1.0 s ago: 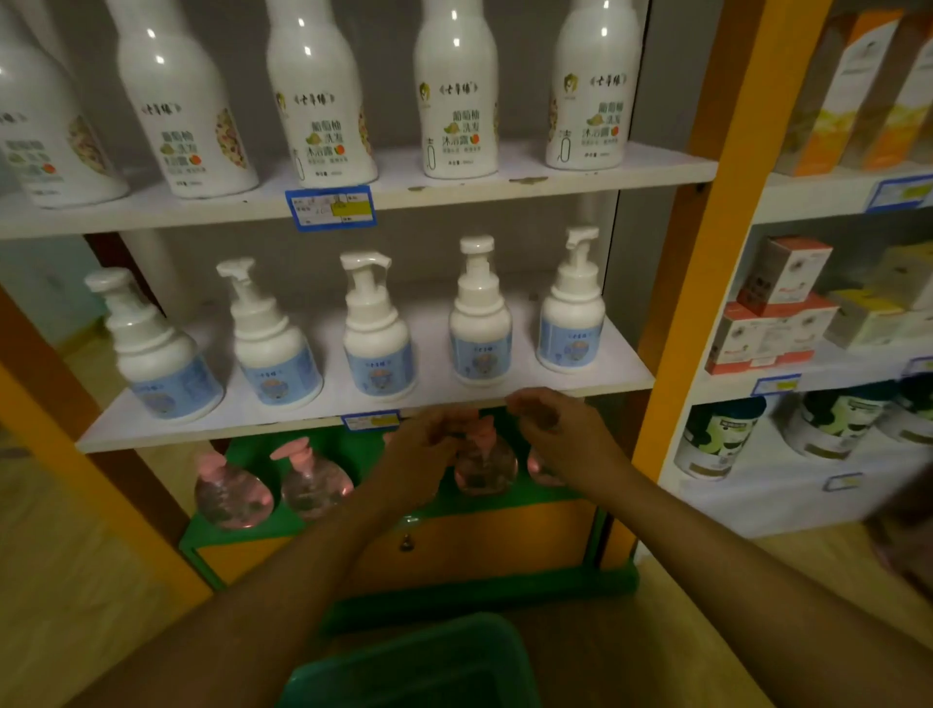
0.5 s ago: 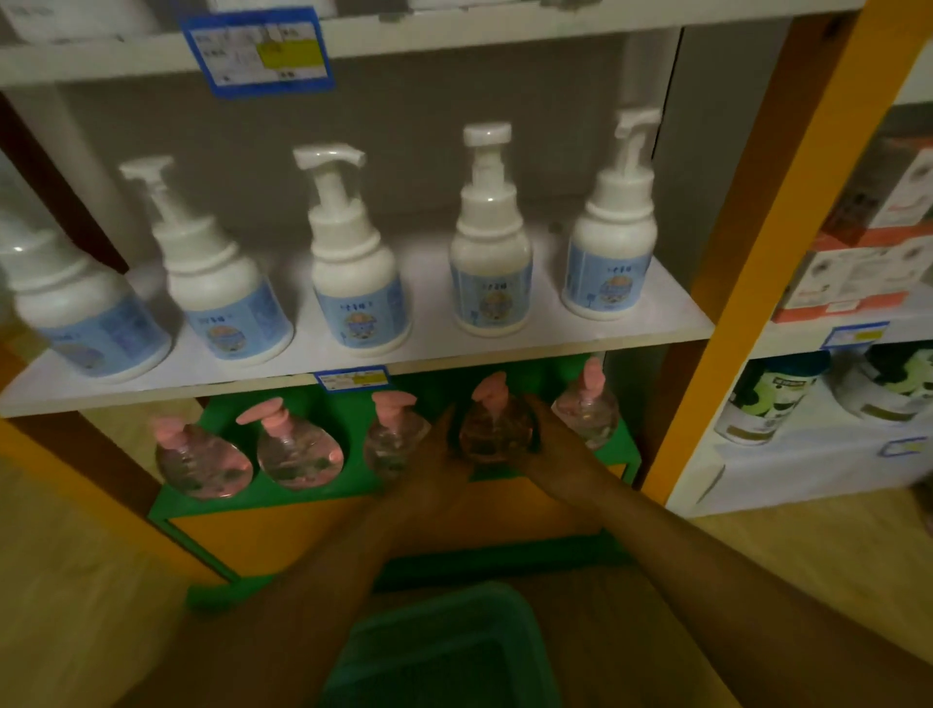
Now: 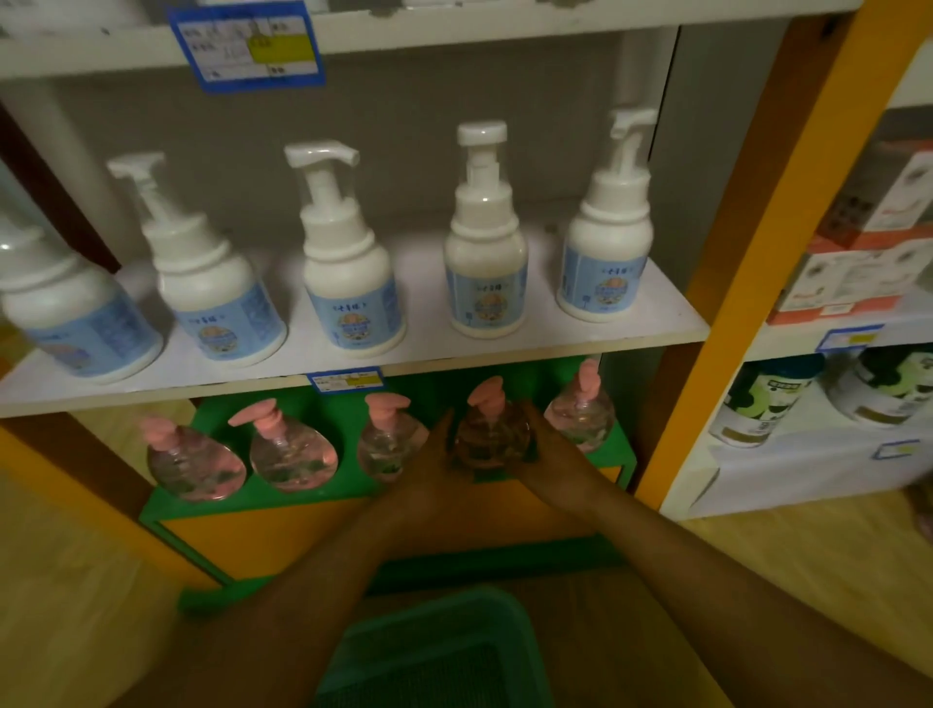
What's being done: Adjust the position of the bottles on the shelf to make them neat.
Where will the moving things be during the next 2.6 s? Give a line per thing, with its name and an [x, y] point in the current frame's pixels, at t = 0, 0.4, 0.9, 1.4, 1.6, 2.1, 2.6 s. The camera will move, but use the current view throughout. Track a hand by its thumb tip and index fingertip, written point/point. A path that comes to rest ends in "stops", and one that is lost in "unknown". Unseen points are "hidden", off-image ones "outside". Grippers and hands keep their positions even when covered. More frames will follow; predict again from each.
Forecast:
round pink pump bottle: [491, 431] [507, 414] stops
left hand: [495, 456]/[471, 409] [455, 438]/[478, 412] outside outside outside outside [583, 281]/[555, 217]
right hand: [495, 450]/[500, 403] [529, 436]/[518, 397] outside outside outside outside [675, 244]/[691, 182]

